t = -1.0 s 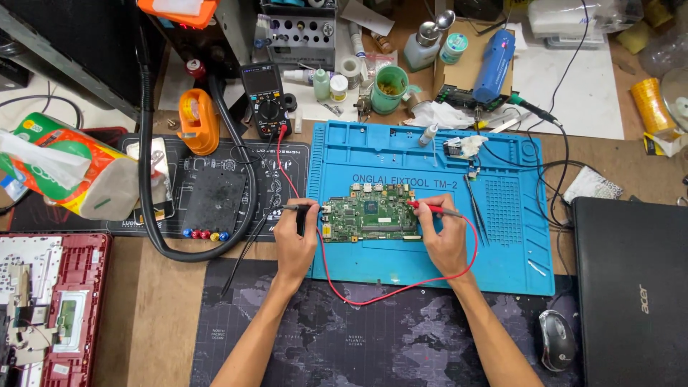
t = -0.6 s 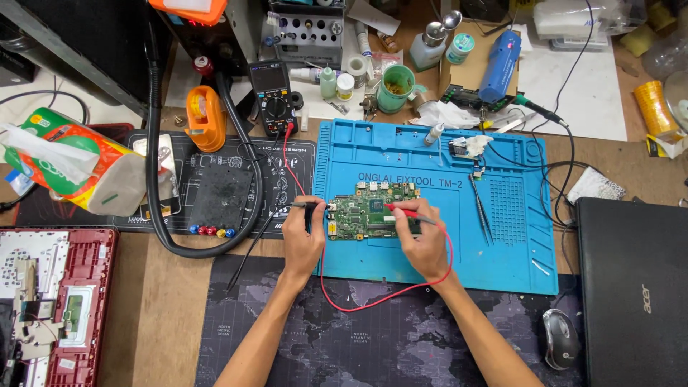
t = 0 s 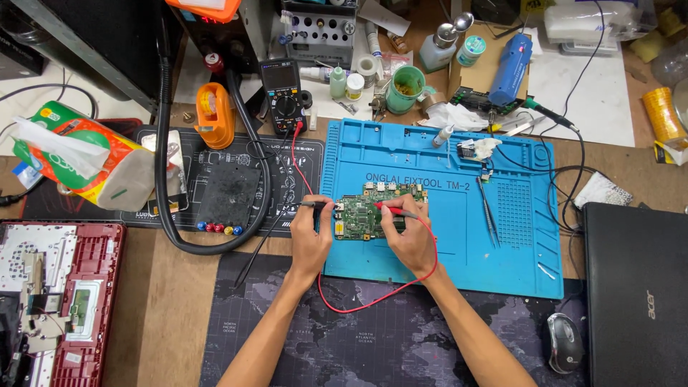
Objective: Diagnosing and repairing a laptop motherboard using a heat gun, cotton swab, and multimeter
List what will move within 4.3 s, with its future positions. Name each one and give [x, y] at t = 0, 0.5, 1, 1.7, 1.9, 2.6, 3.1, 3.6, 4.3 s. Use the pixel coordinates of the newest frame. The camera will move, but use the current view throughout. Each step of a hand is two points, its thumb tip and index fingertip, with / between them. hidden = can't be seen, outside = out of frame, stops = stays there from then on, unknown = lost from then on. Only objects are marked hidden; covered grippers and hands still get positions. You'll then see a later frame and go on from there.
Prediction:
red multimeter probe: [399, 211] [396, 211] [398, 213] [398, 214] [397, 215] [306, 209] [276, 68] [318, 87] [323, 110]
left hand: [327, 203]/[332, 205] [328, 204]/[333, 207] [329, 204]/[334, 207] [328, 205]/[334, 208] [328, 205]/[334, 208] [323, 218]/[325, 209] [271, 199]/[293, 193] [265, 204]/[237, 184] [288, 213]/[295, 208]
right hand: [383, 207]/[383, 208] [386, 208]/[384, 211] [384, 208]/[383, 211] [384, 207]/[382, 211] [383, 208]/[381, 213] [299, 216]/[305, 202] [283, 88]/[278, 75] [309, 92]/[320, 72] [379, 245]/[380, 188]

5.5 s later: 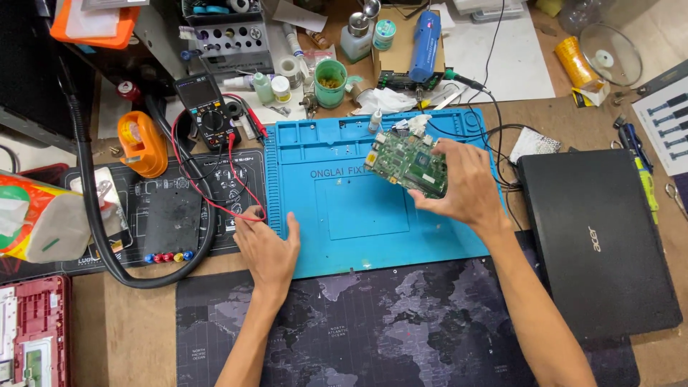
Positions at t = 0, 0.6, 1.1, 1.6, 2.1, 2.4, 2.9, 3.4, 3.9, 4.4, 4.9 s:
green laptop motherboard: [409, 161] [421, 132] [429, 130] [435, 139] stops
dark metal tweezers: [432, 187] [432, 187] [427, 184] [422, 182] [414, 179] [408, 181] [404, 178] [405, 176] [403, 179] [386, 158] [247, 50]
left hand: [283, 217]/[261, 212] [318, 258]/[282, 231] [318, 258]/[294, 229] [317, 258]/[299, 231] [310, 254]/[308, 236] [303, 228]/[303, 213] [278, 174]/[272, 162] [272, 162]/[283, 167] [267, 158]/[279, 165] [263, 158]/[276, 163] [261, 159]/[273, 166]
right hand: [413, 192]/[433, 154] [420, 157]/[450, 135] [418, 157]/[431, 139] [426, 194]/[425, 179] [401, 180]/[401, 167] [400, 181]/[396, 171] [396, 179]/[395, 172] [401, 178]/[401, 172] [401, 176]/[400, 170] [382, 158]/[382, 152] [240, 52]/[238, 45]

